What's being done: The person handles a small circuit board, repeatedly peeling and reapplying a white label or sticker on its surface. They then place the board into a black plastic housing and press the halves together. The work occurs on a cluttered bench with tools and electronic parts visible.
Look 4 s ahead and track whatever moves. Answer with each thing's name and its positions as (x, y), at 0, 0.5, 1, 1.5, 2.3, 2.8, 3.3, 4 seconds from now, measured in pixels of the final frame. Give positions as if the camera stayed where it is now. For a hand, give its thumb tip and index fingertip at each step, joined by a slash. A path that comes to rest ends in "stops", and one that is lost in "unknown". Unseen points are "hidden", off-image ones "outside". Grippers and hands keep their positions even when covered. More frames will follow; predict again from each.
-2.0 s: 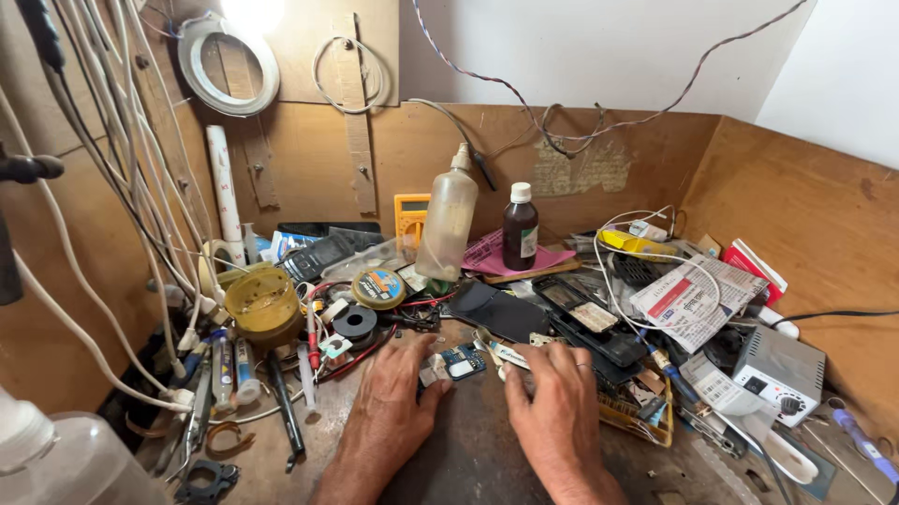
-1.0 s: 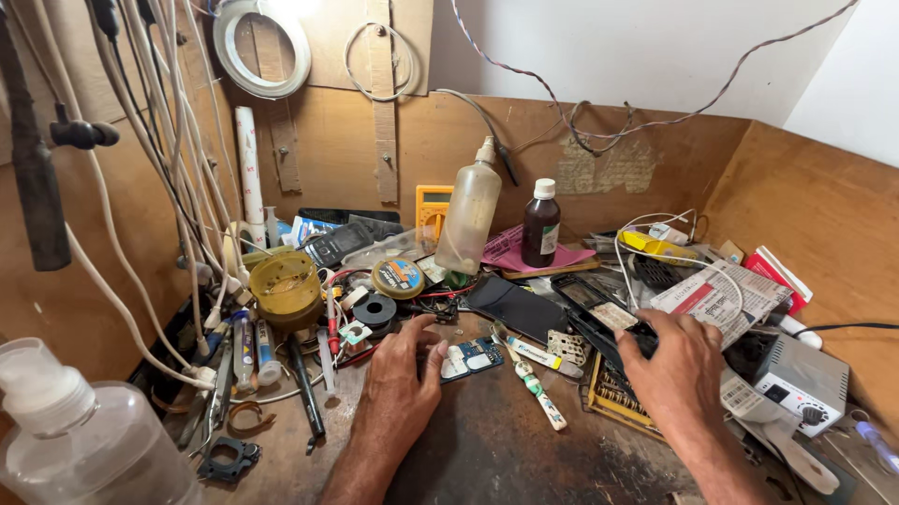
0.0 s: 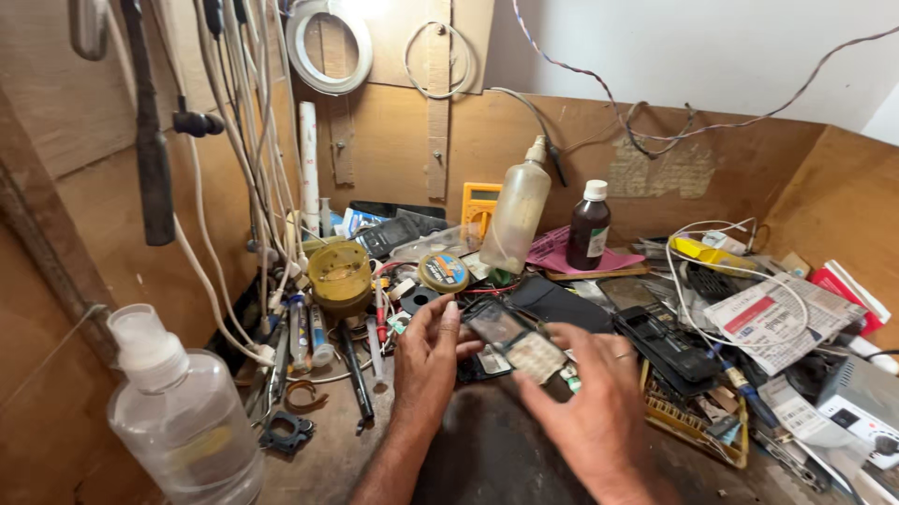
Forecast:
blue circuit board with white label: (486, 365) (486, 365) (491, 365) (518, 349) (530, 369) (526, 359) (538, 334) (491, 346)
phone front housing with keypad: (514, 341) (447, 332) (430, 330) (436, 330) (469, 352) (473, 350) (487, 353) (472, 348)
left hand: (454, 307)/(455, 296) (423, 317)/(410, 288) (402, 311)/(387, 287) (406, 313)/(395, 289) (449, 326)/(434, 306) (445, 327)/(438, 302) (459, 332)/(457, 305) (458, 330)/(468, 310)
right hand: (524, 376)/(551, 331) (507, 364)/(512, 329) (501, 377)/(490, 328) (518, 339)/(518, 331) (526, 382)/(533, 347) (533, 387)/(549, 348) (537, 356)/(557, 329) (493, 369)/(506, 333)

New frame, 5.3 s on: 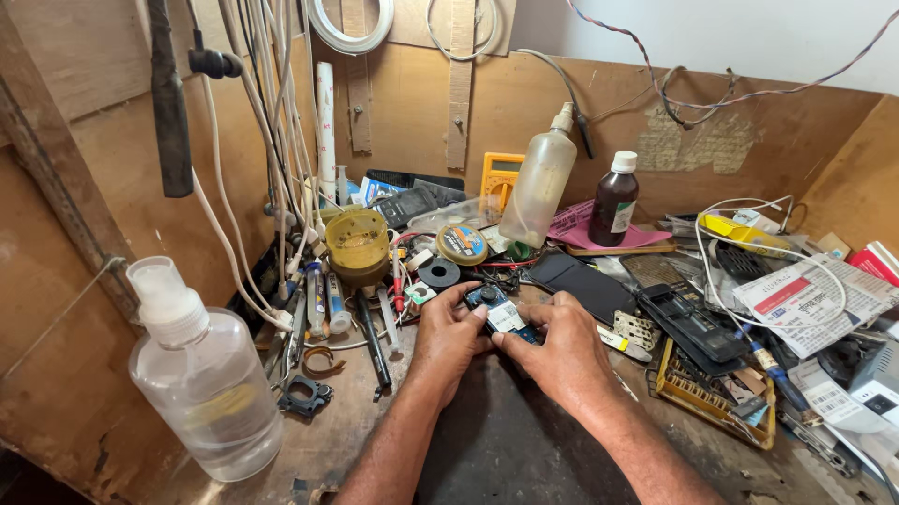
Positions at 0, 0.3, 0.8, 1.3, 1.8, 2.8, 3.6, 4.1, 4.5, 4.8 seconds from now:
blue circuit board with white label: (503, 316) (501, 316) (504, 316) (498, 320) (495, 321) (512, 318) (520, 331) (521, 338) (505, 326) (505, 323)
phone front housing with keypad: hidden hidden (501, 322) (495, 326) (492, 327) (512, 323) (520, 335) (520, 342) (505, 331) (505, 327)
black phone inner frame with cutouts: (691, 325) (691, 325) (691, 325) (691, 325) (691, 325) (691, 325) (691, 325) (691, 325) (680, 314) (671, 318)
left hand: (485, 307)/(484, 285) (485, 307)/(482, 284) (473, 300)/(474, 277) (487, 304)/(473, 275) (496, 315)/(475, 268) (508, 313)/(504, 296) (515, 328)/(516, 311) (522, 332)/(522, 317) (503, 318)/(500, 296) (499, 317)/(498, 294)
right hand: (499, 341)/(522, 312) (496, 344)/(516, 316) (551, 315)/(540, 317) (535, 335)/(521, 344) (525, 341)/(519, 350) (532, 335)/(528, 332) (544, 318)/(531, 337) (535, 321)/(528, 336) (667, 312)/(694, 291) (664, 341)/(692, 316)

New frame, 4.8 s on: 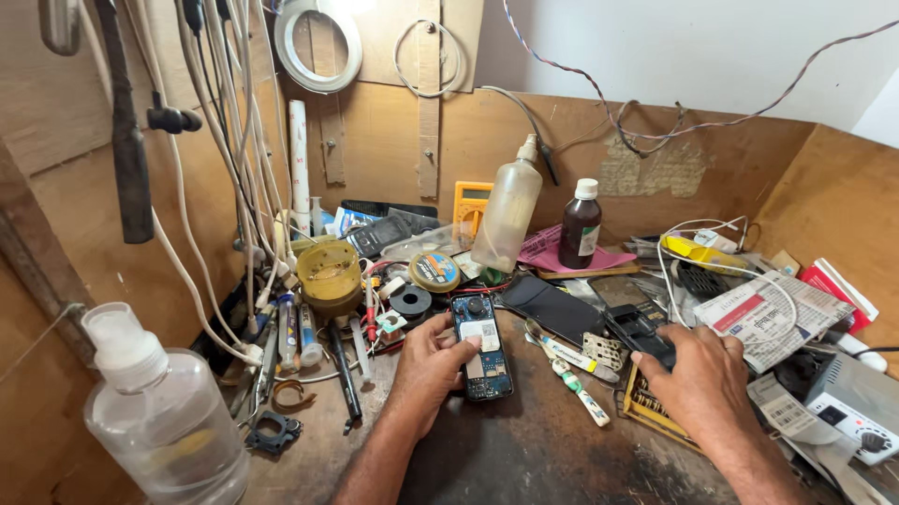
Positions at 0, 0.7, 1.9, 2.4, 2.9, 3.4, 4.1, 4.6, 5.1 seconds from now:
blue circuit board with white label: (482, 346) (486, 346) (488, 346) (486, 346) (472, 334) (466, 331) (479, 336) (481, 340) (485, 331)
phone front housing with keypad: (482, 351) (487, 350) (488, 350) (486, 350) (472, 339) (467, 336) (479, 340) (479, 346) hidden
black phone inner frame with cutouts: (642, 337) (668, 332) (662, 330) (669, 346) (589, 354) (535, 386) (545, 380) (514, 344) (479, 329)
black phone back cover: hidden (661, 342) (655, 344) (656, 352) (663, 355) (672, 359) stops
left hand: (476, 341)/(475, 317) (479, 340)/(480, 321) (484, 340)/(483, 324) (480, 339)/(480, 322) (463, 328)/(464, 315) (458, 328)/(456, 316) (474, 333)/(466, 312) (437, 302)/(473, 313) (436, 302)/(474, 311)
right hand: (638, 359)/(663, 333) (674, 336)/(689, 320) (683, 329)/(709, 333) (676, 316)/(687, 317) (582, 392)/(554, 339) (507, 413)/(563, 370) (549, 413)/(594, 392) (506, 369)/(547, 349) (475, 352)/(502, 317)

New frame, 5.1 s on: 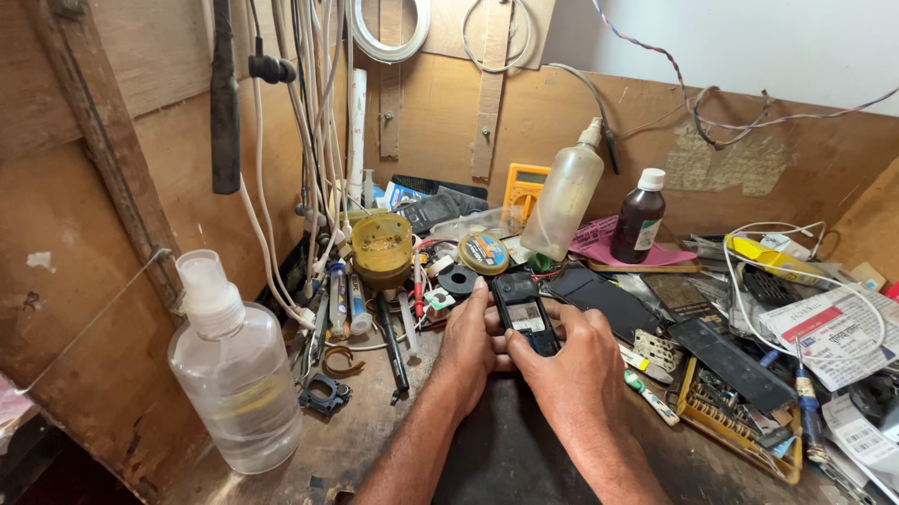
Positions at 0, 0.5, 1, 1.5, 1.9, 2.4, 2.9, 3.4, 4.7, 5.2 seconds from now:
blue circuit board with white label: (525, 318) (527, 318) (528, 320) (529, 327) (530, 329) (533, 330) (543, 350) (545, 361) (534, 337) (533, 342)
black phone inner frame with cutouts: (525, 314) (527, 314) (528, 316) (529, 323) (530, 325) (533, 327) (543, 350) (545, 361) (537, 336) (539, 341)
left hand: (478, 284)/(515, 297) (481, 284)/(516, 296) (484, 284)/(518, 297) (494, 291)/(514, 303) (497, 295)/(518, 296) (515, 309)/(516, 297) (526, 307)/(531, 298) (526, 307)/(526, 312) (522, 319)/(523, 291) (516, 335)/(519, 314)
right hand: (516, 337)/(546, 305) (519, 336)/(548, 305) (519, 336)/(547, 301) (519, 347)/(554, 316) (517, 349)/(551, 310) (521, 343)/(556, 313) (544, 300)/(543, 311) (549, 303)/(546, 315) (564, 341)/(574, 328) (560, 347)/(562, 329)

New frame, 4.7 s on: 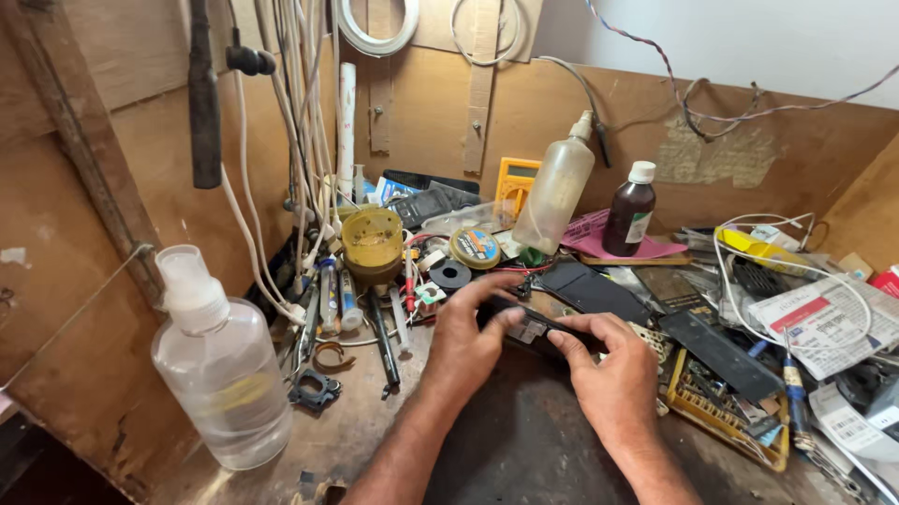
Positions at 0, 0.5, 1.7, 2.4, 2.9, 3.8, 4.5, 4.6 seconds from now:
blue circuit board with white label: (527, 331) (526, 336) (526, 325) (489, 335) (547, 335) (535, 336) (527, 318) (525, 318)
black phone inner frame with cutouts: (530, 330) (531, 335) (527, 325) (489, 335) (544, 335) (535, 333) (527, 318) (525, 318)
left hand: (514, 313)/(515, 285) (508, 329)/(512, 309) (514, 334)/(513, 300) (486, 287)/(484, 276) (525, 321)/(526, 306) (508, 325)/(507, 292) (494, 309)/(496, 296) (488, 304)/(492, 294)
right hand: (556, 334)/(566, 322) (553, 341)/(555, 322) (561, 326)/(576, 295) (544, 327)/(539, 331) (577, 318)/(586, 306) (552, 323)/(560, 320) (552, 329)/(575, 295) (553, 330)/(575, 295)

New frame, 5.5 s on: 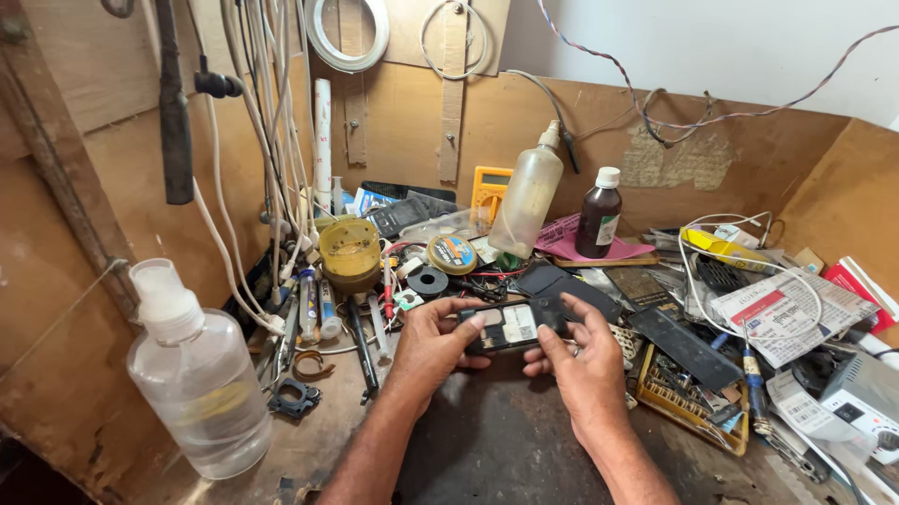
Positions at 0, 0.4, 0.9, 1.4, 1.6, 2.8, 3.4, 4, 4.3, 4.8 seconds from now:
blue circuit board with white label: (513, 325) (518, 325) (523, 326) (521, 328) (517, 331) (492, 318) (496, 323) hidden hidden hidden
black phone inner frame with cutouts: (513, 325) (518, 325) (523, 326) (521, 328) (517, 331) (492, 321) (496, 326) hidden hidden hidden
black phone back cover: (685, 349) (685, 349) (685, 349) (685, 349) (685, 349) (678, 326) (521, 292) (493, 312) (497, 320) (498, 325)
left hand: (481, 320)/(484, 305) (498, 346)/(499, 316) (506, 350)/(507, 320) (510, 357)/(511, 330) (511, 364)/(508, 331) (493, 318)/(500, 301) (473, 307)/(493, 290) (483, 305)/(500, 284) (490, 305)/(502, 294) (484, 298)/(486, 286)
right hand: (541, 331)/(558, 298) (543, 322)/(552, 299) (552, 320)/(555, 300) (548, 320)/(554, 301) (543, 320)/(550, 298) (666, 345)/(704, 315) (518, 299)/(529, 268) (502, 324)/(514, 290) (518, 327)/(535, 302) (504, 358)/(517, 331)

